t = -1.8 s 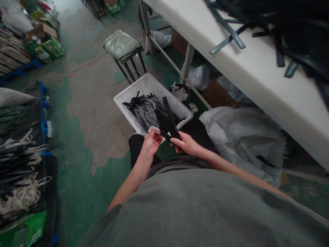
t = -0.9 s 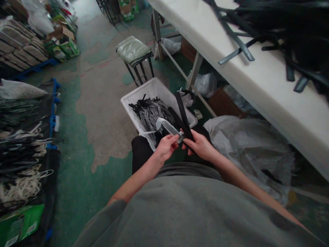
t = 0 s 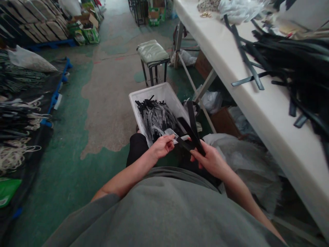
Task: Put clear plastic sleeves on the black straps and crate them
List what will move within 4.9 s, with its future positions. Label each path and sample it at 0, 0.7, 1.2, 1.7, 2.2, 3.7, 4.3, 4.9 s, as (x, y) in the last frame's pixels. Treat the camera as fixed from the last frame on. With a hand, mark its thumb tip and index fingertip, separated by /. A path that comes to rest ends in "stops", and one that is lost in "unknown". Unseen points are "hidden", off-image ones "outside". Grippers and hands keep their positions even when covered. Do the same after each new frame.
black strap: (182, 143) (179, 142) (176, 141) (180, 141) (182, 140) hidden (177, 147) hidden
black strap: (191, 134) (194, 136) (194, 143) (195, 133) (190, 139) hidden (232, 142) (198, 152)
black strap: (193, 123) (187, 118) (187, 122) (189, 111) (187, 119) hidden (238, 121) (198, 148)
clear plastic sleeve: (169, 133) (165, 131) (161, 130) (170, 135) (179, 138) hidden (172, 159) hidden
left hand: (179, 138)/(175, 141) (177, 137)/(174, 140) (167, 132)/(163, 135) (178, 138)/(172, 142) (183, 142)/(183, 139) unknown
right hand: (188, 148)/(185, 138) (187, 147)/(185, 138) (192, 153)/(189, 145) (190, 146)/(187, 136) (188, 147)/(184, 146) unknown

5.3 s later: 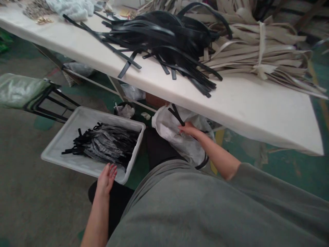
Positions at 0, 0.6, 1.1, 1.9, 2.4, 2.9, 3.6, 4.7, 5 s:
black strap: (186, 128) (187, 134) (126, 101) (105, 143) (99, 142) (95, 157) (101, 149) (119, 168) (117, 170)
black strap: (183, 122) (190, 134) (99, 81) (110, 141) (92, 133) (81, 145) (92, 142) (123, 165) (113, 162)
clear plastic sleeve: hidden (173, 122) (134, 128) (118, 173) (115, 163) (116, 166) (115, 166) (97, 173) (102, 173)
left hand: (109, 166)/(110, 165) (133, 160)/(133, 158) unknown
right hand: (179, 128)/(181, 132) (171, 123)/(173, 126) (118, 136)/(120, 134) (114, 161)/(117, 160) (108, 156)/(112, 155) (108, 160)/(111, 160) (107, 157)/(113, 158) (132, 172)/(138, 172) (124, 173)/(130, 173)

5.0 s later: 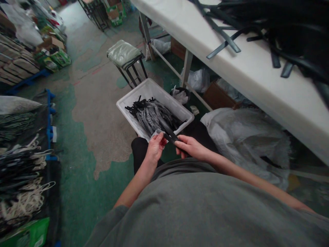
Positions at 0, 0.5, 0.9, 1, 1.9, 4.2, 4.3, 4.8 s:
black strap: (169, 138) (168, 139) (168, 138) (170, 139) (173, 137) (181, 150) (178, 151) (190, 146)
black strap: (170, 130) (173, 130) (174, 127) (178, 127) (167, 123) (180, 92) (181, 97) (185, 118)
clear plastic sleeve: (156, 134) (152, 133) (150, 131) (146, 133) (164, 133) (181, 160) stops
left hand: (162, 132)/(160, 135) (167, 138)/(164, 141) (165, 137)/(162, 140) (164, 136)/(161, 140) (172, 138)/(168, 140) (171, 137)/(174, 132) (176, 135)/(176, 128) (173, 146)/(174, 148)
right hand: (175, 144)/(178, 147) (178, 144)/(179, 141) (177, 141)/(180, 139) (179, 141)/(182, 139) (179, 139)/(182, 138) (177, 119)/(173, 122) unknown

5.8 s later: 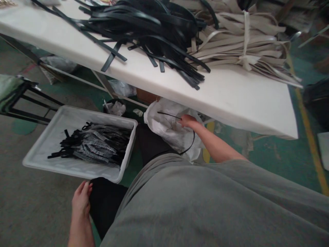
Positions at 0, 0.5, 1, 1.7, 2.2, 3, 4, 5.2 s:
black strap: (190, 127) (180, 125) (177, 124) (106, 192) (102, 136) (85, 129) (80, 166) (100, 169)
clear plastic sleeve: hidden hidden hidden (114, 144) (111, 168) (109, 160) (73, 181) (76, 176)
left hand: (88, 183)/(87, 181) (102, 180)/(100, 179) (101, 180)/(100, 179) (103, 164)/(108, 159) (114, 165)/(118, 160) (121, 172)/(125, 165) (65, 180)/(74, 180) (93, 170)/(97, 173)
right hand: (177, 123)/(179, 125) (172, 121)/(174, 121) (169, 120)/(170, 120) (120, 179)/(120, 181) (98, 159)/(103, 159) (94, 150)/(97, 151) (90, 167)/(108, 167) (108, 166)/(99, 162)

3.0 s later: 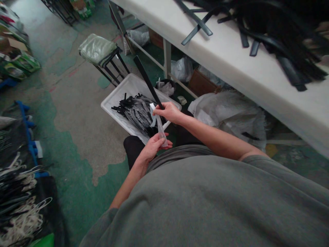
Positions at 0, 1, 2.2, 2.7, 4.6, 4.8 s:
black strap: (154, 93) (147, 117) (151, 128) (156, 130) (159, 133) (163, 132)
clear plastic sleeve: (159, 125) (131, 127) (136, 125) (137, 128) (128, 116) (134, 122)
left hand: (166, 138)/(168, 136) (128, 124)/(132, 127) (146, 126)/(147, 130) (154, 130)/(154, 132) (152, 131)/(152, 134) (156, 131)/(155, 134)
right hand: (154, 111)/(154, 114) (153, 121)/(163, 128) (159, 128)/(153, 122) (164, 133)/(155, 122) unknown

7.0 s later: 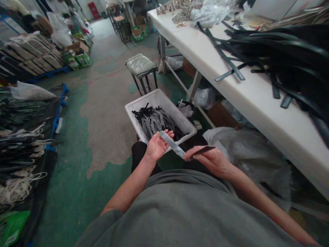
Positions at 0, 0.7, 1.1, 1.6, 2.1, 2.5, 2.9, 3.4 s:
black strap: (179, 151) (180, 175) (181, 175) (183, 165) (192, 159) (182, 155) (178, 154) (190, 137)
clear plastic sleeve: (172, 144) (177, 175) (180, 175) (181, 165) (192, 161) (185, 162) (178, 166) (176, 164)
left hand: (159, 132)/(166, 131) (171, 138)/(174, 139) (174, 140)/(175, 142) (171, 127)/(174, 128) (181, 134)/(182, 132) (172, 130)/(174, 132) (185, 139)/(183, 138) (184, 147)/(184, 152)
right hand: (192, 154)/(186, 158) (186, 123)/(177, 127) (174, 136)/(171, 141) (179, 138)/(172, 139) (183, 127)/(175, 129) (181, 129)/(172, 126) (181, 130)/(179, 118) (199, 114)/(188, 122)

